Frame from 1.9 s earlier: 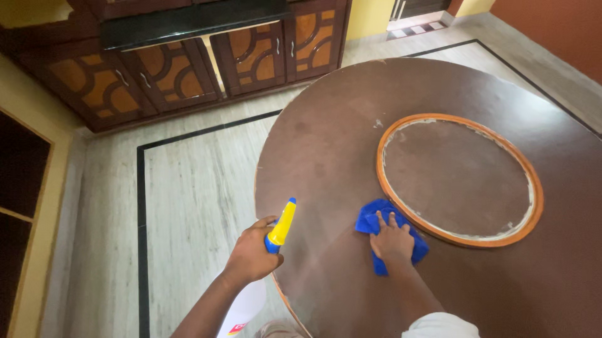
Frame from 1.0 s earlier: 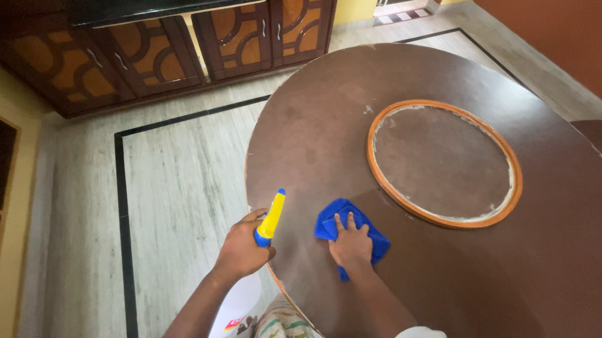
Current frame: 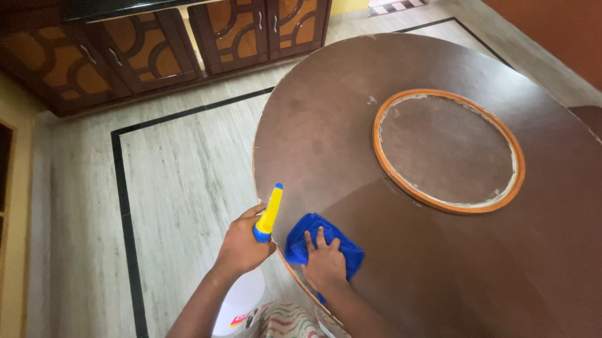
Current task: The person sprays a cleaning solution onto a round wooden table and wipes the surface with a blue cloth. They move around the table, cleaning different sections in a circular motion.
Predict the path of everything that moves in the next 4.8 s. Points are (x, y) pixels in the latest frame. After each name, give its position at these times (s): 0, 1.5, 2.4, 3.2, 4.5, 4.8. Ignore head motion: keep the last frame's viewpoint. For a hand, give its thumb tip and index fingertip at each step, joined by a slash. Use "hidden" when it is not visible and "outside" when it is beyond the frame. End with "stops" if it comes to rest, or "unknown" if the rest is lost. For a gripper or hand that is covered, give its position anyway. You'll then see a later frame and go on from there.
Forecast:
white spray bottle with yellow and blue nozzle: (261, 237) (238, 230) (241, 214) (257, 199) (260, 183) (252, 181)
blue cleaning cloth: (323, 251) (302, 250) (326, 226) (369, 202) (369, 202) (356, 209)
left hand: (271, 243)/(269, 227) (243, 240)/(242, 231) (246, 223)/(243, 218) (262, 207)/(265, 197) (263, 191)/(264, 184) (255, 189)/(259, 181)
right hand: (304, 265)/(308, 232) (293, 263)/(289, 230) (318, 238)/(316, 210) (364, 205)/(360, 184) (359, 205)/(361, 184) (348, 210)/(349, 191)

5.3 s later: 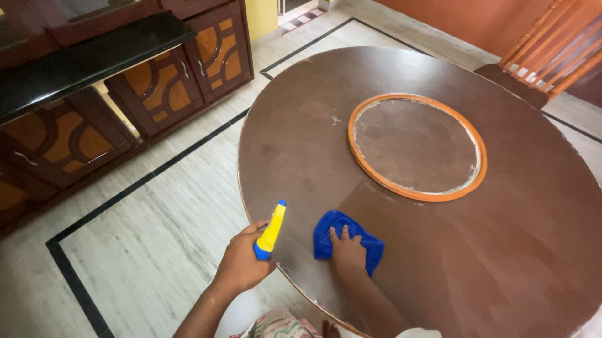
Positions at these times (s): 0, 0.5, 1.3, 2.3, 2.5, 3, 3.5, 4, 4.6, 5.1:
white spray bottle with yellow and blue nozzle: (262, 253) (247, 260) (245, 256) (226, 237) (222, 234) (221, 230) (234, 210) (248, 194) (260, 189) (255, 181)
blue cleaning cloth: (346, 242) (326, 266) (298, 294) (324, 240) (322, 244) (325, 230) (343, 213) (356, 192) (358, 188) (350, 197)
left hand: (271, 261)/(271, 247) (254, 267)/(253, 259) (251, 264)/(250, 256) (233, 246)/(230, 238) (228, 243)/(227, 236) (226, 239)/(226, 230) (240, 217)/(244, 204) (252, 200)/(260, 185) (263, 197)/(266, 188) (258, 188)/(261, 179)
right hand: (341, 245)/(333, 226) (322, 281)/(313, 254) (295, 301)/(284, 285) (322, 249)/(312, 228) (313, 263)/(311, 235) (316, 246)/(317, 216) (334, 225)/(334, 199) (346, 204)/(349, 181) (346, 201)/(350, 178) (336, 209)/(343, 187)

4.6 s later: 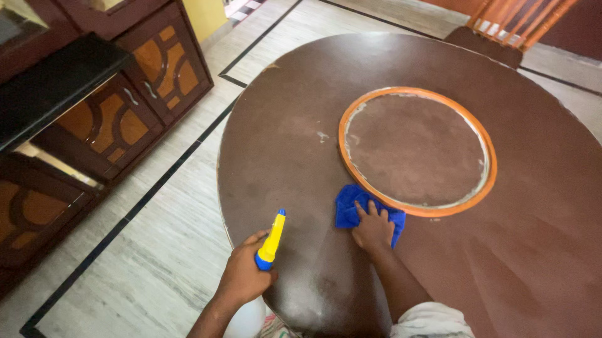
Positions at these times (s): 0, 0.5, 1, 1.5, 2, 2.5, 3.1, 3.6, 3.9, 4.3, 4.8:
white spray bottle with yellow and blue nozzle: (263, 263) (255, 256) (246, 252) (238, 256) (230, 261) (217, 267) (197, 281) (191, 286) (185, 264) (206, 240) (220, 228)
blue cleaning cloth: (369, 213) (362, 226) (351, 244) (332, 267) (314, 292) (305, 305) (271, 324) (309, 280) (316, 273) (315, 260) (328, 232)
left hand: (270, 274)/(270, 258) (261, 264)/(262, 250) (250, 262)/(257, 245) (242, 266)/(252, 247) (235, 272)/(240, 256) (222, 279)/(233, 250) (202, 296)/(215, 270) (194, 299)/(204, 277) (191, 275)/(194, 264) (210, 249)/(220, 229) (223, 239)/(228, 225)
right hand: (358, 231)/(357, 202) (349, 243)/(351, 214) (334, 263)/(338, 231) (316, 287)/(320, 253) (302, 307)/(305, 274) (301, 319)/(297, 288) (272, 334)/(267, 304) (309, 290)/(303, 258) (305, 289)/(309, 256) (299, 279)/(303, 244) (314, 247)/(318, 217)

